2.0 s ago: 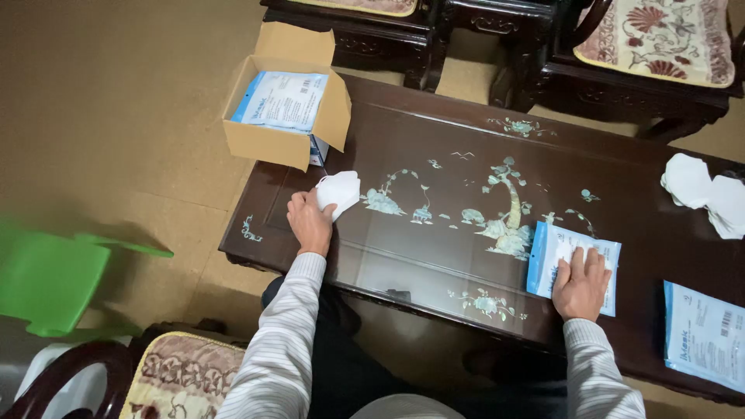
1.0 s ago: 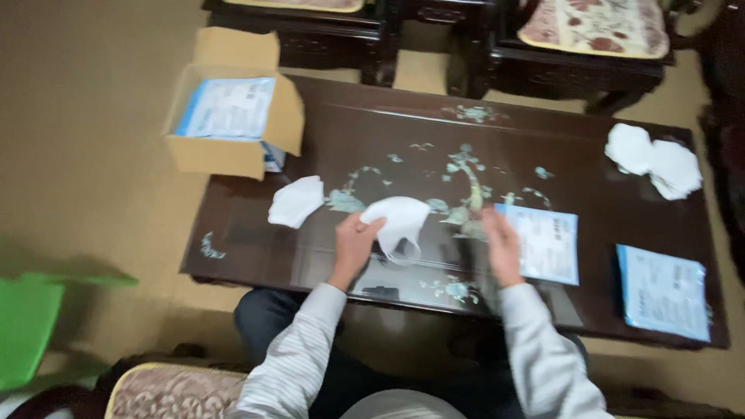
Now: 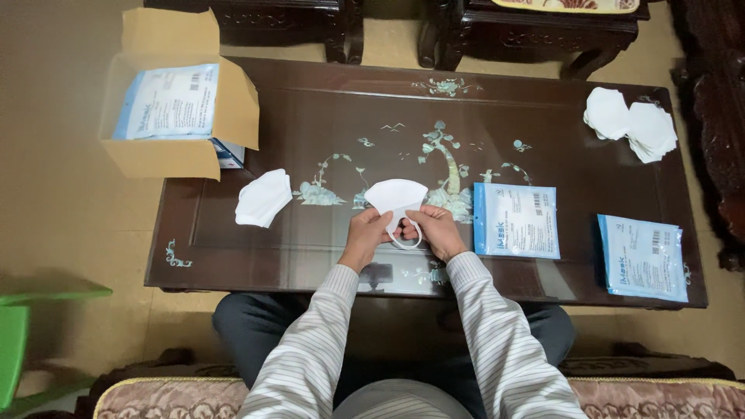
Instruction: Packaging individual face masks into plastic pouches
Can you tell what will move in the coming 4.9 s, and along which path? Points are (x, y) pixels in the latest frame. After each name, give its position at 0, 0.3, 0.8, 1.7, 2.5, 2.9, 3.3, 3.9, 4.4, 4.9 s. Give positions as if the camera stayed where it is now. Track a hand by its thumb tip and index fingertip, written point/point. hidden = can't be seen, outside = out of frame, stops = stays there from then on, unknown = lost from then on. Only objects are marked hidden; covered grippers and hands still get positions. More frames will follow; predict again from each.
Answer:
blue and white plastic pouch: (517, 221) (517, 221) (517, 221) (518, 220) (429, 221) (424, 218) (424, 217) (426, 218) (426, 222) (482, 215)
white folded face mask: (396, 199) (397, 198) (395, 219) (394, 214) (395, 216) hidden hidden hidden hidden hidden
left hand: (393, 211)/(392, 213) (395, 215)/(393, 214) (365, 200)/(384, 200) (391, 209)/(388, 209) (396, 222)/(396, 220) (415, 209)/(408, 212) (422, 217)/(412, 218) (420, 213)/(410, 215) (410, 220)/(401, 226) (363, 212)/(359, 206)
right hand: (402, 212)/(403, 215) (404, 212)/(404, 213) (410, 216)/(413, 206) (478, 220)/(496, 210) (402, 233)/(408, 230) (424, 221)/(436, 196) (424, 220)/(434, 195) (423, 222)/(431, 198) (417, 224)/(425, 201) (470, 215)/(485, 195)

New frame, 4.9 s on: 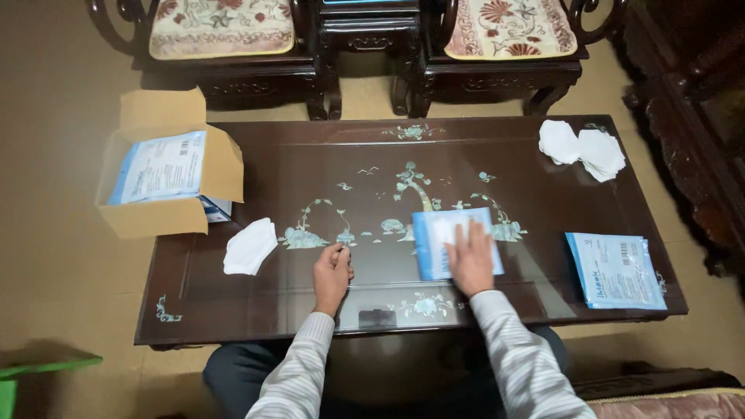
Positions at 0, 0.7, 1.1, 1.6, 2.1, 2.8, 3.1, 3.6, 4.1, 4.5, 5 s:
blue and white plastic pouch: (456, 243) (496, 240) stops
white folded face mask: (250, 246) (250, 246) (257, 240) (256, 239) (261, 231) (376, 233) (376, 235) (378, 255) stops
left hand: (345, 251)/(341, 246) (346, 248)/(345, 244) (250, 249)/(231, 244) (248, 258)/(231, 244) (257, 243)/(254, 238) (372, 244)/(370, 248) (371, 243)/(370, 245) (370, 257)/(371, 248) (371, 243)/(367, 242) stops
right hand: (446, 244)/(457, 224) (490, 238)/(500, 221) (491, 240)/(500, 225) (490, 239)/(499, 224) (484, 240)/(511, 221) (383, 243)/(384, 245) (382, 244)/(384, 248) (390, 246)/(384, 245) (403, 237)/(406, 234) (449, 239)/(470, 225) (468, 240)/(475, 240)

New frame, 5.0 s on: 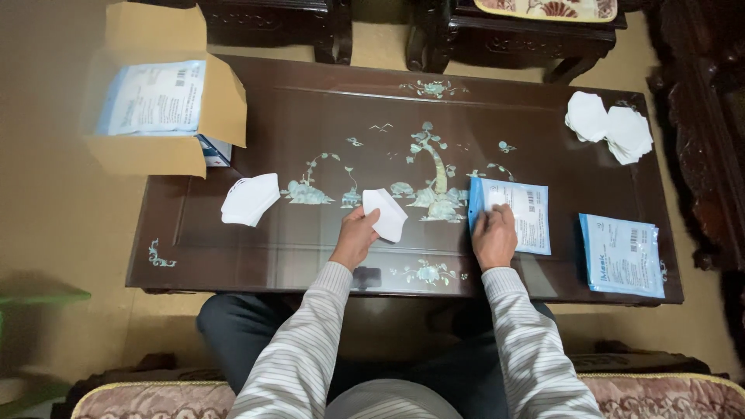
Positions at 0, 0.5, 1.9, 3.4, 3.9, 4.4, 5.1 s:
blue and white plastic pouch: (510, 215) (430, 215) (412, 217) (472, 212) (514, 216) stops
white folded face mask: (250, 199) (250, 199) (250, 199) (250, 199) (250, 199) (258, 195) (294, 183)
left hand: (381, 207)/(379, 205) (388, 219)/(386, 219) (408, 215)/(403, 219) (395, 287)/(404, 284) (380, 283)/(392, 289) (249, 208)/(231, 200) (275, 195)/(273, 188)
right hand: (480, 213)/(487, 214) (413, 220)/(414, 222) (412, 220)/(421, 197) (462, 213)/(473, 193) (504, 217)/(518, 202) (504, 217)/(516, 202) (500, 214)/(524, 197)

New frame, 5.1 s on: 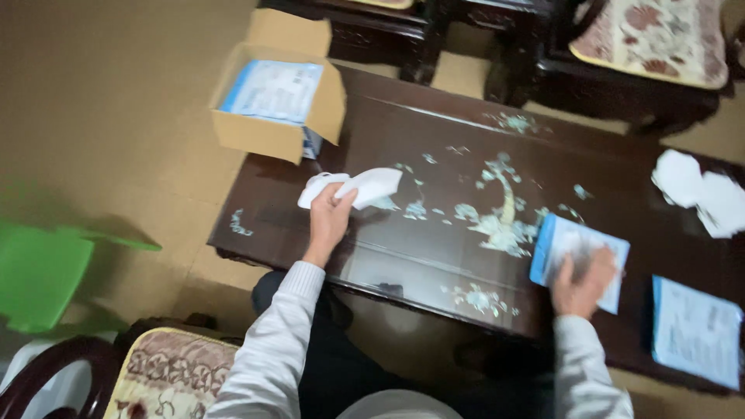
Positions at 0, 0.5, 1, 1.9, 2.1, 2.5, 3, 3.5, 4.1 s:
blue and white plastic pouch: (580, 262) (580, 262) (580, 262) (580, 262) (580, 262) (584, 265) (551, 257) (478, 246) (477, 244)
white folded face mask: (370, 186) (447, 220) (447, 219) (442, 235) (439, 234) (444, 236) (451, 242) (435, 232) hidden
left hand: (354, 193)/(352, 187) (446, 222)/(437, 221) (441, 230)/(436, 232) (410, 204)/(439, 220) (447, 224)/(441, 227) (446, 226)/(441, 226) (452, 231)/(447, 235) (443, 237)/(440, 238) (478, 238)/(469, 238)
right hand: (567, 258)/(598, 247) (455, 228)/(453, 233) (454, 231)/(452, 233) (456, 242)/(459, 231) (463, 238)/(467, 230) (542, 248)/(569, 244) (537, 255)/(539, 254) (446, 251)/(451, 249) (475, 246)/(492, 224)

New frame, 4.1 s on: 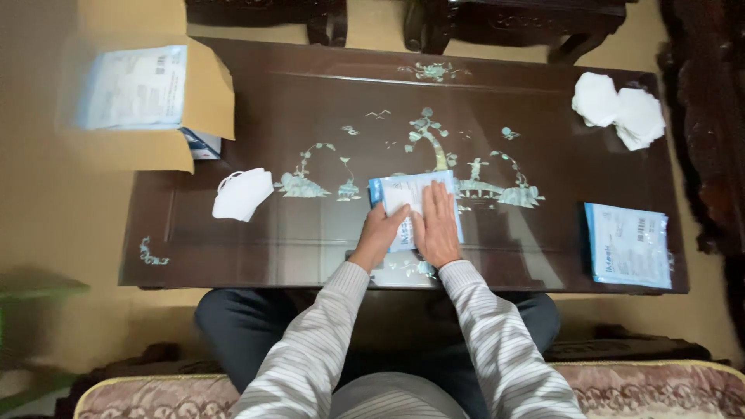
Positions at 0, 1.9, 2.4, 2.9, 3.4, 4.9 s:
blue and white plastic pouch: (414, 211) (470, 217) (517, 215) stops
white folded face mask: (242, 194) (242, 194) (242, 194) (253, 192) (255, 190) (394, 194)
left hand: (415, 204)/(407, 205) (355, 198)/(370, 191) (345, 205)/(345, 203) (245, 209)/(226, 199) (247, 207)/(226, 197) (390, 208)/(388, 207)
right hand: (413, 213)/(426, 186) (460, 219)/(473, 198) (509, 219)/(523, 201) (509, 216)/(521, 198) (509, 215)/(523, 198) (399, 205)/(403, 214)

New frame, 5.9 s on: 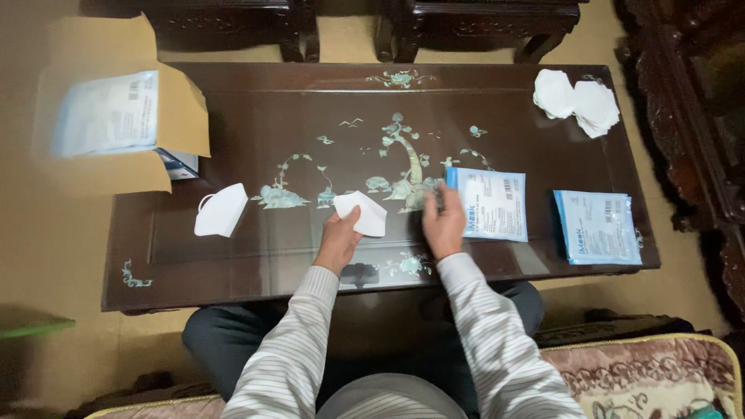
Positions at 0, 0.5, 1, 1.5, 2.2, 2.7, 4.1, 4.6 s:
blue and white plastic pouch: (487, 204) (486, 204) (425, 210) (382, 217) (382, 215) (381, 215) (432, 208) (477, 200)
white folded face mask: (362, 213) (363, 215) (380, 222) (352, 220) hidden hidden hidden hidden
left hand: (359, 205)/(355, 204) (358, 206)/(357, 205) (377, 214)/(375, 215) (343, 207)/(351, 214) (384, 209)/(376, 212) (380, 210)/(374, 210) (336, 214)/(331, 208) (295, 209)/(291, 206)
right hand: (428, 194)/(435, 185) (454, 204)/(464, 199) (413, 214)/(414, 216) (378, 216)/(387, 201) (384, 221)/(397, 194) (382, 222)/(392, 195) (425, 211)/(435, 189) (473, 205)/(483, 184)

